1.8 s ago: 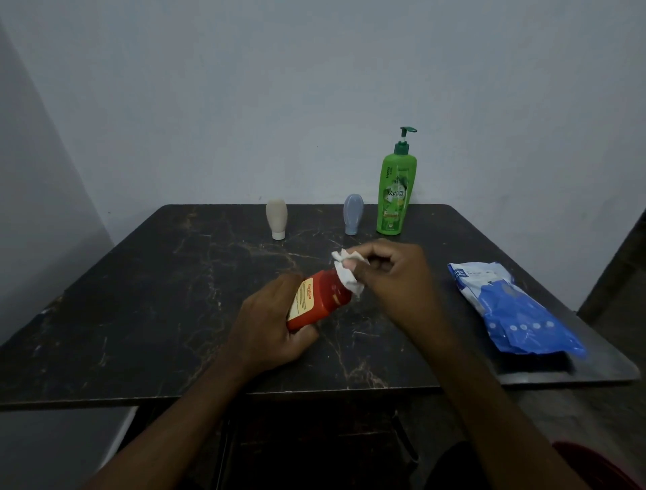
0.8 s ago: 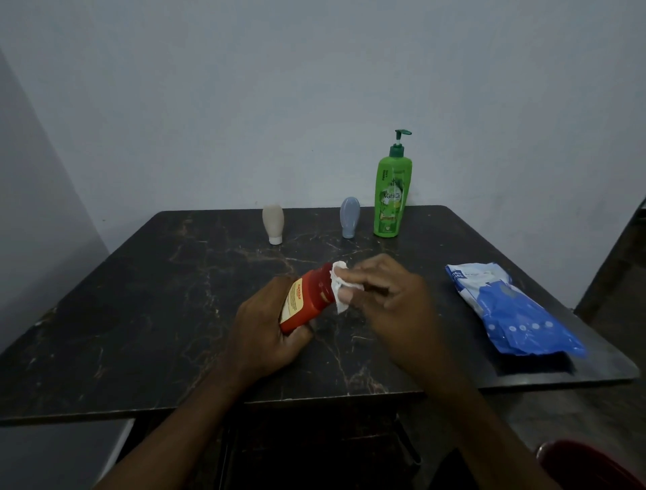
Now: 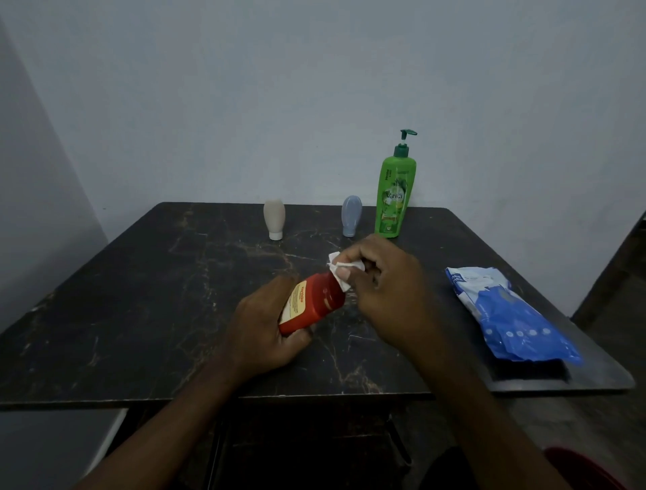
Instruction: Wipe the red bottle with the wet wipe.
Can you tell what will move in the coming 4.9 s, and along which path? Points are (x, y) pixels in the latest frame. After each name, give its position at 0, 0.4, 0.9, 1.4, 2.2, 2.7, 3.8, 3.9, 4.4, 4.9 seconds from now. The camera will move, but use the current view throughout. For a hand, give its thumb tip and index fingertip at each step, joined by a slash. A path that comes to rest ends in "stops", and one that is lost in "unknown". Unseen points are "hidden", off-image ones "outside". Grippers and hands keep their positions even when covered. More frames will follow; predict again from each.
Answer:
red shampoo bottle: (300, 306) (301, 305) (268, 291) (295, 291) (295, 288) (282, 285) (283, 292) (282, 291) (280, 291) (285, 292)
white wet wipe: (342, 269) (342, 265) (330, 309) (343, 300) (336, 278) (322, 275) (324, 300) (327, 291) (315, 292) (327, 290)
left hand: (317, 324)/(306, 283) (317, 324)/(306, 281) (268, 259)/(273, 271) (307, 265)/(289, 279) (309, 322)/(297, 258) (304, 301)/(282, 254) (305, 311)/(288, 273) (305, 310)/(289, 272) (304, 308)/(287, 272) (308, 309)/(292, 275)
right hand: (341, 267)/(342, 267) (339, 262)/(340, 263) (333, 301)/(325, 300) (344, 290)/(335, 291) (330, 268)/(328, 270) (316, 269)/(313, 265) (313, 294)/(318, 296) (319, 285)/(322, 285) (323, 302)/(314, 278) (317, 286)/(319, 279)

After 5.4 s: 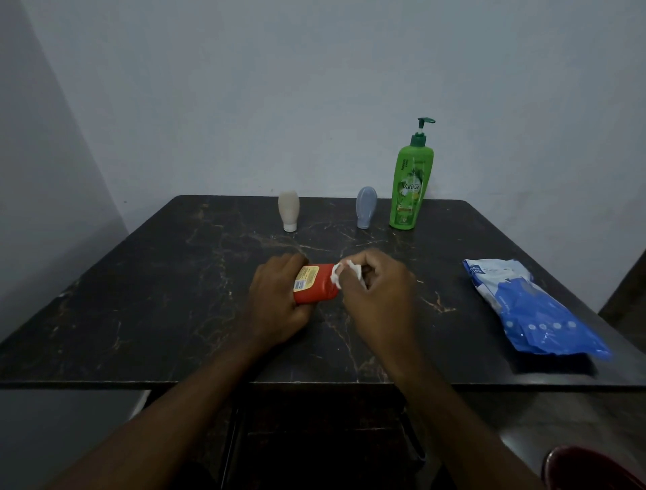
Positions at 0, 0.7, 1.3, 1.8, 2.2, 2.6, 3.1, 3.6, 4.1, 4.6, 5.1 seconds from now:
red shampoo bottle: (302, 283) (301, 283) (301, 283) (302, 284) (302, 287) (303, 289) (307, 291) (316, 301) (330, 231) (328, 193) (319, 188)
white wet wipe: (346, 271) (347, 267) (343, 280) (340, 289) (341, 284) (342, 284) (364, 269) (358, 296) (385, 254) (377, 227) (367, 230)
left hand: (322, 301)/(309, 266) (321, 302)/(309, 265) (320, 302)/(308, 267) (318, 301)/(310, 273) (322, 306)/(313, 274) (324, 305)/(315, 274) (323, 312)/(316, 275) (315, 329)/(321, 281) (308, 197)/(302, 184) (323, 164)/(328, 154) (323, 169)/(326, 154)
right hand: (347, 264)/(343, 266) (342, 262)/(345, 265) (339, 277)/(340, 280) (335, 289)/(334, 290) (345, 295)/(339, 282) (349, 291)/(340, 277) (362, 270)/(360, 267) (343, 292)/(343, 292) (373, 249)/(373, 250) (371, 227)/(371, 224) (364, 229)/(363, 226)

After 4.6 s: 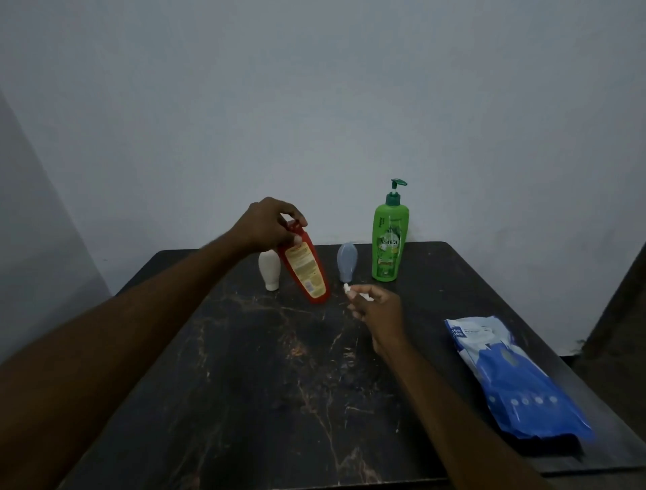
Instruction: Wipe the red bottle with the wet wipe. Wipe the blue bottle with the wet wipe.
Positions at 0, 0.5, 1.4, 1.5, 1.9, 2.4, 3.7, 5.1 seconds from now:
red shampoo bottle: (305, 265) (298, 253) (312, 252) stops
small blue bottle: (346, 262) (346, 262) (346, 262) (346, 262) (346, 262) (346, 262) (354, 280) (325, 366)
white wet wipe: (356, 293) (348, 290) (349, 291) (349, 291) (349, 291) (350, 291) (382, 281) (347, 370)
left hand: (299, 236)/(303, 224) (300, 234)/(304, 218) (314, 231)/(319, 217) (314, 231)/(320, 217) (319, 234)/(325, 217) (325, 237)/(326, 217) (346, 276)/(351, 261) (326, 386)/(321, 344)
right hand: (350, 293)/(350, 290) (344, 290)/(344, 286) (348, 291)/(346, 286) (348, 291)/(346, 286) (349, 291)/(347, 286) (348, 291)/(346, 286) (375, 282)/(376, 278) (339, 363)/(344, 370)

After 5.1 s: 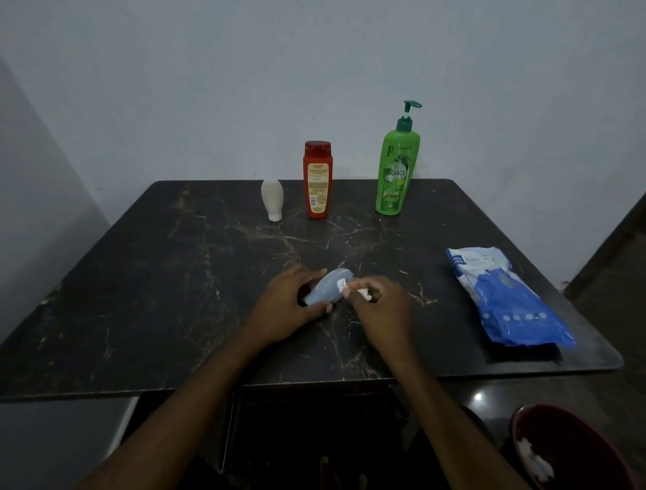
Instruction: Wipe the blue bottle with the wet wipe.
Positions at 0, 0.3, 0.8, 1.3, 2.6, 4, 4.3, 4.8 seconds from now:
white wet wipe: (352, 289) (350, 293) (359, 291) (342, 298) (364, 292) (332, 298) (331, 298) (367, 290)
left hand: (331, 304)/(326, 267) (322, 307)/(317, 278) (318, 312)/(312, 291) (321, 311)/(313, 295) (317, 314)/(313, 291) (316, 310)/(311, 289) (321, 306)/(313, 287) (318, 310)/(318, 283)
right hand: (344, 282)/(349, 289) (345, 286)/(348, 293) (358, 285)/(356, 286) (339, 291)/(338, 299) (364, 286)/(359, 283) (332, 299)/(325, 290) (327, 301)/(324, 292) (368, 283)/(364, 281)

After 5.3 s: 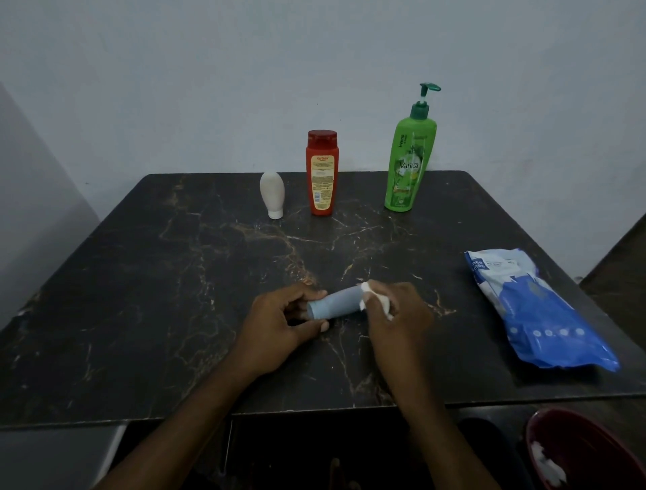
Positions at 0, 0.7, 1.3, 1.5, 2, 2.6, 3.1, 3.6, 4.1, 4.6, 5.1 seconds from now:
white wet wipe: (372, 297) (358, 300) (354, 303) (357, 303) (363, 303) (374, 303) (349, 314) (338, 316) (373, 308) (379, 305) (342, 313)
left hand: (325, 324)/(325, 291) (325, 325)/(326, 293) (325, 324)/(326, 294) (322, 322)/(324, 293) (329, 321)/(324, 297) (322, 325)/(320, 298) stops
right hand: (373, 292)/(371, 281) (366, 299)/(358, 286) (361, 303)/(352, 293) unknown

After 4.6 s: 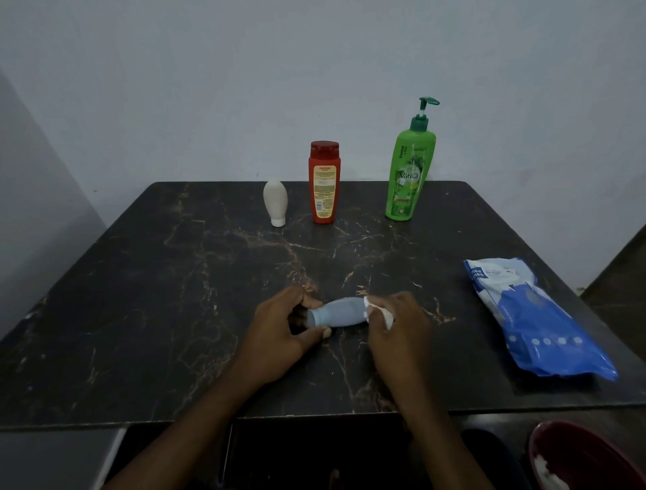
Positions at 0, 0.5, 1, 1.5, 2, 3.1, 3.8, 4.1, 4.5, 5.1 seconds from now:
small blue bottle: (339, 313) (333, 310) (341, 314) (344, 314) (347, 312) (338, 309) (341, 305) (327, 280) (323, 276) (331, 296)
white wet wipe: (378, 311) (342, 319) (371, 316) (376, 310) (382, 310) (370, 307) (383, 292) (361, 283) (331, 304) (348, 271)
left hand: (328, 331)/(319, 309) (329, 326)/(319, 307) (323, 334)/(323, 313) (316, 333)/(334, 315) (311, 342)/(337, 314) (324, 326)/(322, 300) (329, 325)/(333, 302) (315, 303)/(321, 293) (314, 297)/(317, 303) (324, 308)/(325, 302)
right hand: (376, 306)/(371, 299) (346, 319)/(337, 315) (367, 311)/(359, 305) (372, 304)/(362, 294) (381, 304)/(366, 295) (380, 307)/(370, 295) (382, 294)/(379, 282) (355, 281)/(355, 271) (323, 301)/(318, 300) (344, 276)/(340, 264)

